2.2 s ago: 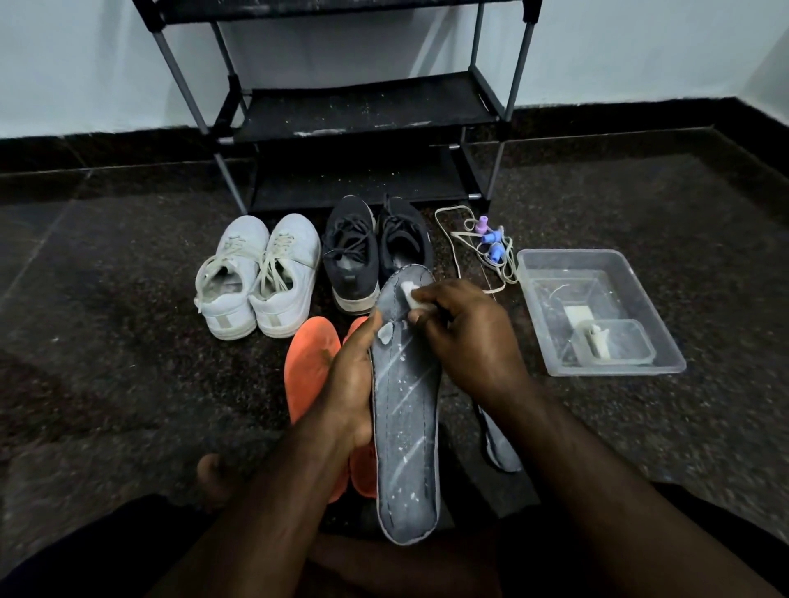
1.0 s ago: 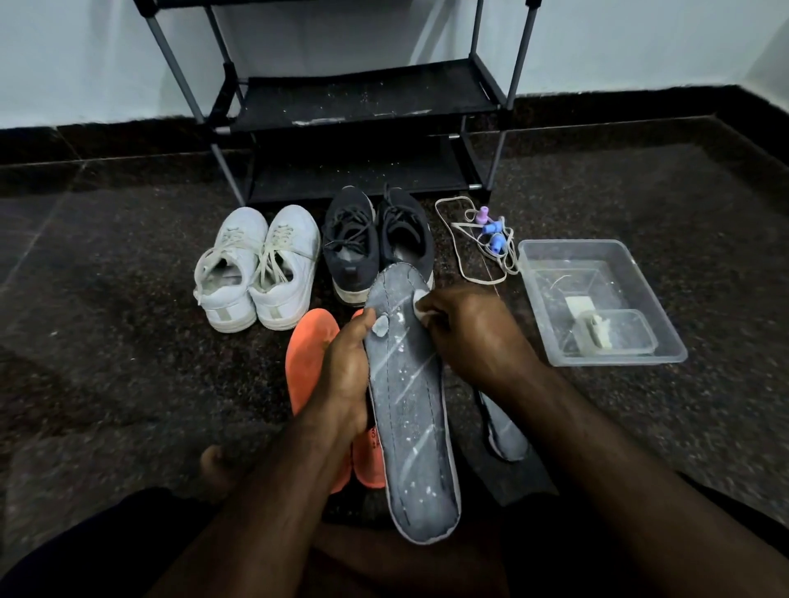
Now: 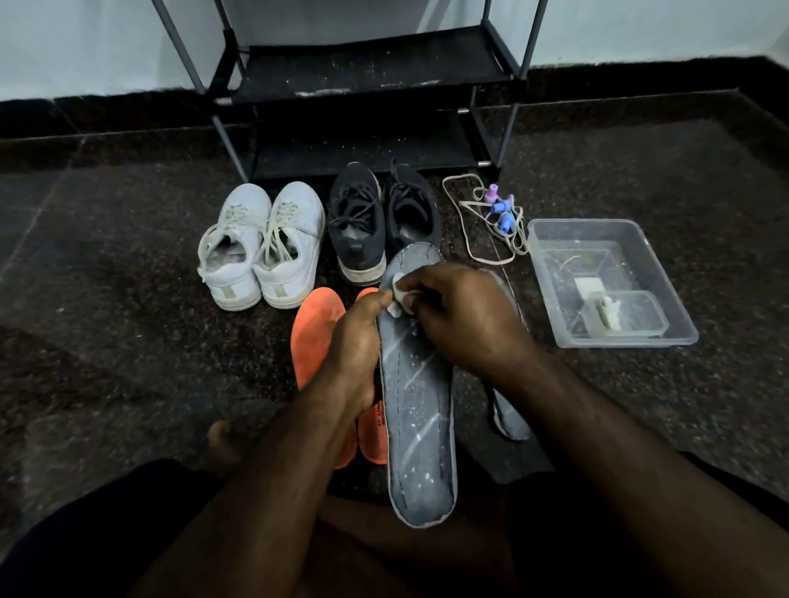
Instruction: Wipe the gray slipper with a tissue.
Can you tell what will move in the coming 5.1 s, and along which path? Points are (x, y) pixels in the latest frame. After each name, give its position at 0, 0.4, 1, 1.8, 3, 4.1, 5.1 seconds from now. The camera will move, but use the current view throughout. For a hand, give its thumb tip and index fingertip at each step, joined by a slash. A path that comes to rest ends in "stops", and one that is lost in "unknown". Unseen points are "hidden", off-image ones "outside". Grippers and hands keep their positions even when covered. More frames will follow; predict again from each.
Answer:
gray insole-like slipper: (417, 382) (418, 380) (422, 379) (420, 386) (420, 391) (423, 365) (412, 356)
crumpled white tissue: (402, 293) (399, 297) (426, 288) hidden (396, 282) (441, 261) (402, 289)
left hand: (394, 297)/(417, 301) (393, 298)/(423, 301) (398, 293)/(415, 302) (396, 300)/(416, 309) (401, 314)/(414, 313) (404, 275)/(415, 292) (385, 284)/(418, 290)
right hand: (413, 288)/(401, 280) (406, 303)/(396, 294) (440, 276)/(422, 262) (415, 292)/(405, 284) (420, 290)/(404, 280) (451, 267)/(439, 258) (423, 298)/(408, 285)

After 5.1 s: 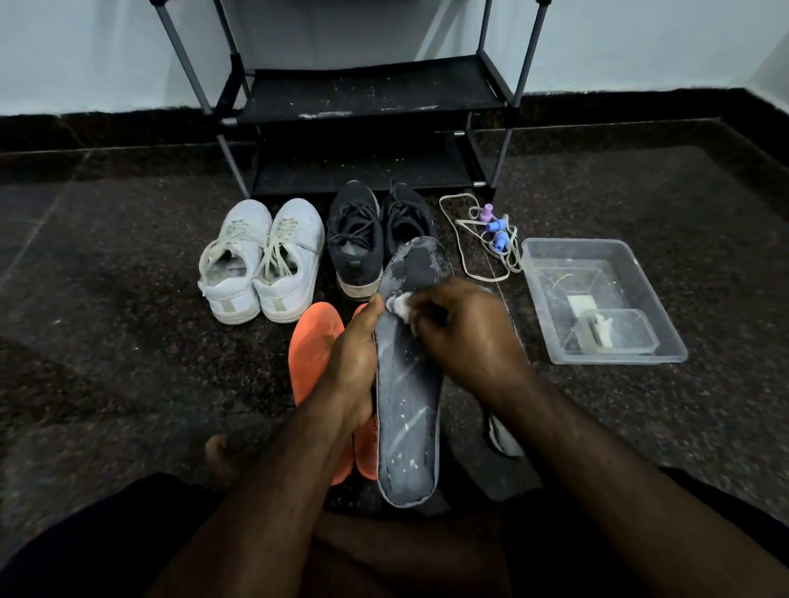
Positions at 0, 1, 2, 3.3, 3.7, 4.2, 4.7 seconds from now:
gray insole-like slipper: (409, 371) (409, 372) (412, 383) (417, 383) stops
crumpled white tissue: (401, 306) (377, 338) (393, 298) (419, 289) (405, 300) (409, 290) (394, 309)
right hand: (421, 314)/(406, 302) (383, 346)/(372, 337) (405, 314)/(395, 303) (421, 293)/(423, 279) (408, 307)/(403, 295) (422, 293)/(416, 281) (401, 318)/(393, 309)

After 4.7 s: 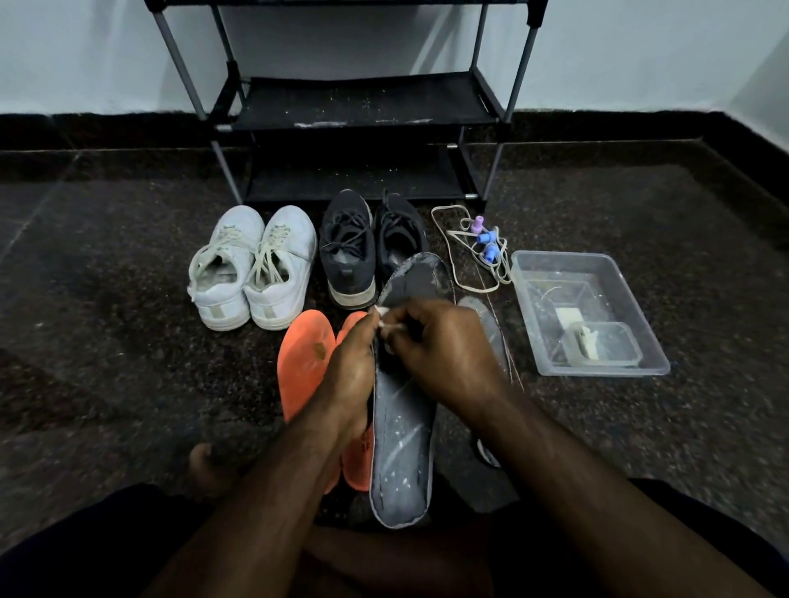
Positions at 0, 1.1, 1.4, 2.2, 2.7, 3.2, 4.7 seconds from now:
gray insole-like slipper: (407, 390) (402, 384) (369, 409) (403, 417) (407, 424) (411, 434) (400, 404)
crumpled white tissue: (385, 318) (418, 292) (394, 316) (410, 296) (401, 288) (379, 295) (427, 291)
left hand: (379, 315)/(407, 323) (379, 313)/(413, 324) (377, 288)/(406, 290) (379, 298)/(401, 291) (384, 304)/(409, 298) (397, 321)/(415, 306) (381, 293)/(402, 292)
right hand: (391, 327)/(384, 318) (432, 294)/(426, 288) (402, 318)/(398, 308) (424, 304)/(413, 295) (416, 298)/(407, 288) (403, 310)/(385, 296) (431, 294)/(437, 287)

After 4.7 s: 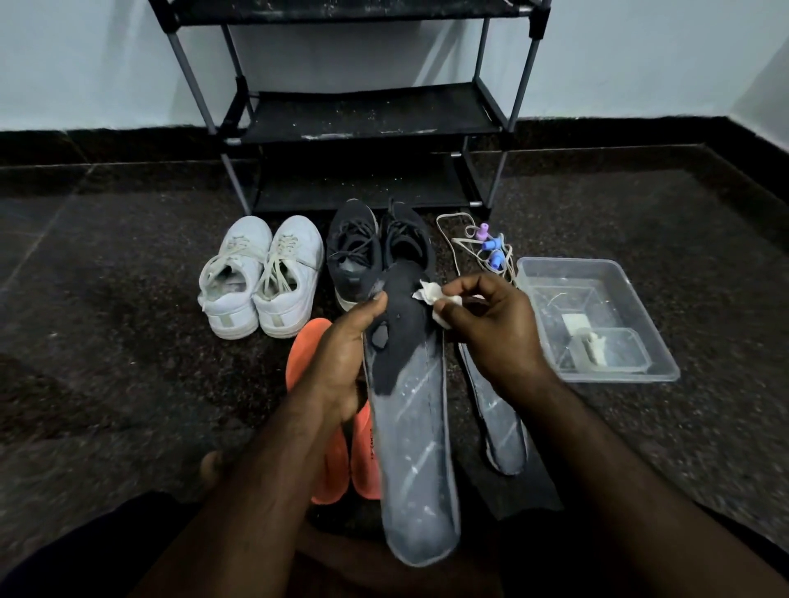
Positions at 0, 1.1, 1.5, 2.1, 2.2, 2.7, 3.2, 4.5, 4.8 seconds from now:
gray insole-like slipper: (409, 412) (403, 363) (401, 362) (402, 362) (397, 359) (391, 349) (400, 349) (392, 344) (397, 348)
crumpled white tissue: (435, 300) (405, 313) (405, 309) (401, 330) (397, 336) (372, 366) (374, 352) (393, 339) (391, 345)
left hand: (389, 301)/(410, 300) (377, 307)/(411, 319) (375, 308)/(410, 319) (373, 304)/(409, 313) (368, 301)/(410, 314) (349, 293)/(402, 310) (363, 298)/(409, 321) (358, 297)/(399, 304) (358, 302)/(404, 313)
right hand: (438, 302)/(445, 295) (421, 325)/(408, 316) (420, 323)/(409, 310) (421, 337)/(408, 322) (405, 343)/(402, 335) (387, 372)/(368, 353) (393, 357)/(374, 340) (409, 335)/(397, 326) (413, 351)/(394, 338)

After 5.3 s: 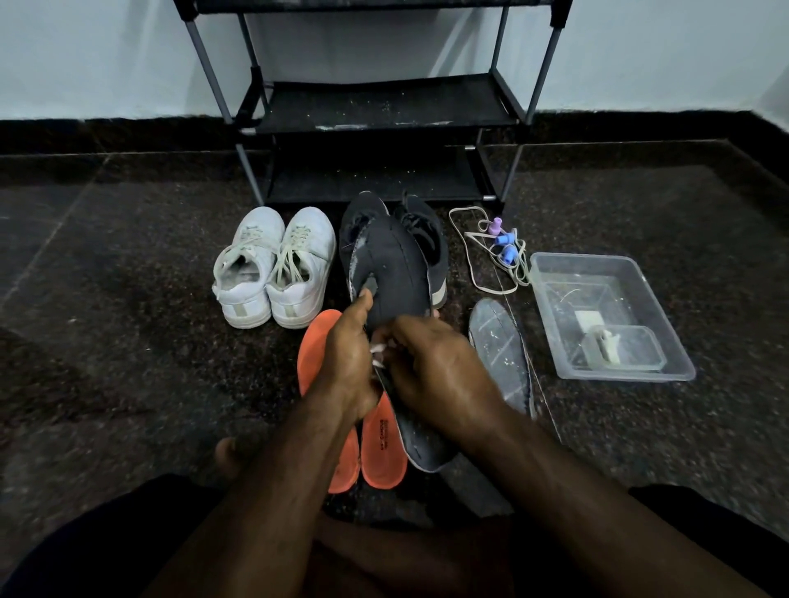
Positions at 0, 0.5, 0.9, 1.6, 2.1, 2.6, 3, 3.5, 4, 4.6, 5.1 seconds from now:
gray insole-like slipper: (401, 338) (404, 332) (409, 316) (407, 313) (413, 315) (408, 312) (409, 313) (412, 313) (411, 313) stops
crumpled white tissue: (378, 354) (426, 329) (427, 312) (415, 330) (444, 298) (411, 339) (397, 353) (416, 327) (393, 346) (407, 327) (384, 348)
left hand: (372, 293)/(409, 307) (375, 287)/(411, 291) (395, 305)/(423, 308) (389, 303)/(422, 306) (397, 307)/(421, 308) (390, 300)/(417, 309) (380, 297)/(417, 312) (390, 300)/(426, 313) (387, 298)/(428, 321) (389, 302)/(421, 320) (388, 300)/(410, 330)
right hand: (389, 356)/(381, 344) (425, 325)/(431, 312) (432, 302)/(436, 297) (432, 336)/(418, 325) (452, 306)/(444, 290) (422, 344)/(411, 332) (404, 354)/(393, 343) (420, 330)/(416, 318) (398, 350)/(391, 335) (409, 327)/(409, 317) (391, 353)/(386, 340)

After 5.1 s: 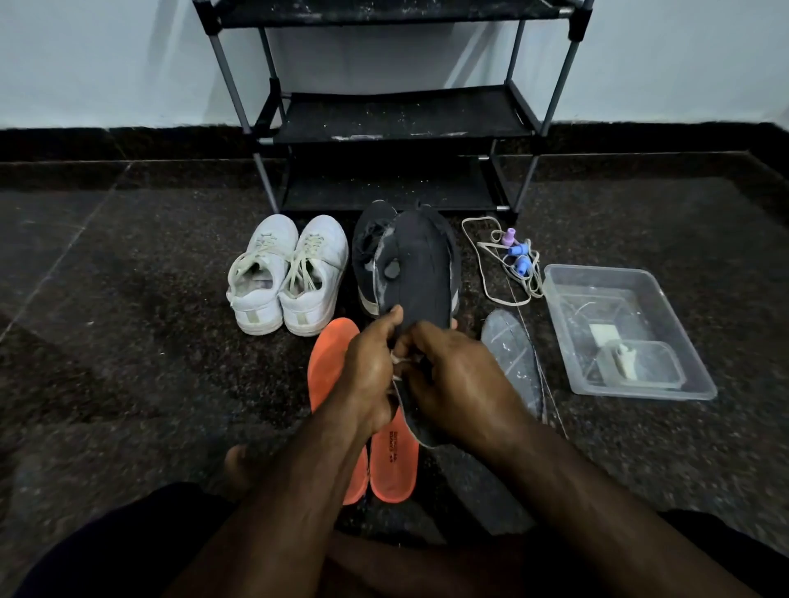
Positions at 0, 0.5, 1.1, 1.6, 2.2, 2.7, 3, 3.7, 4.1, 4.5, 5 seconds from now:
gray insole-like slipper: (419, 323) (423, 326) (424, 323) (414, 317) (419, 293) (417, 300) stops
crumpled white tissue: (397, 360) (413, 358) (429, 339) (411, 356) (425, 326) (431, 330) (412, 352) (404, 375) (408, 378) (404, 383) (429, 342)
left hand: (401, 311)/(423, 342) (410, 316)/(437, 333) (407, 315)/(433, 320) (397, 308)/(429, 317) (400, 304)/(450, 317) (405, 303)/(434, 319) (400, 307)/(438, 320) (399, 306)/(437, 326) (392, 299)/(434, 326) (396, 300)/(431, 324) (396, 306)/(428, 313)
right hand: (405, 365)/(400, 352) (424, 352)/(419, 346) (449, 346)/(428, 324) (420, 355)/(415, 349) (442, 325)/(438, 315) (446, 337)/(438, 326) (431, 356)/(423, 349) (422, 373)/(404, 364) (417, 375)/(410, 356) (414, 378)/(404, 364) (442, 341)/(427, 327)

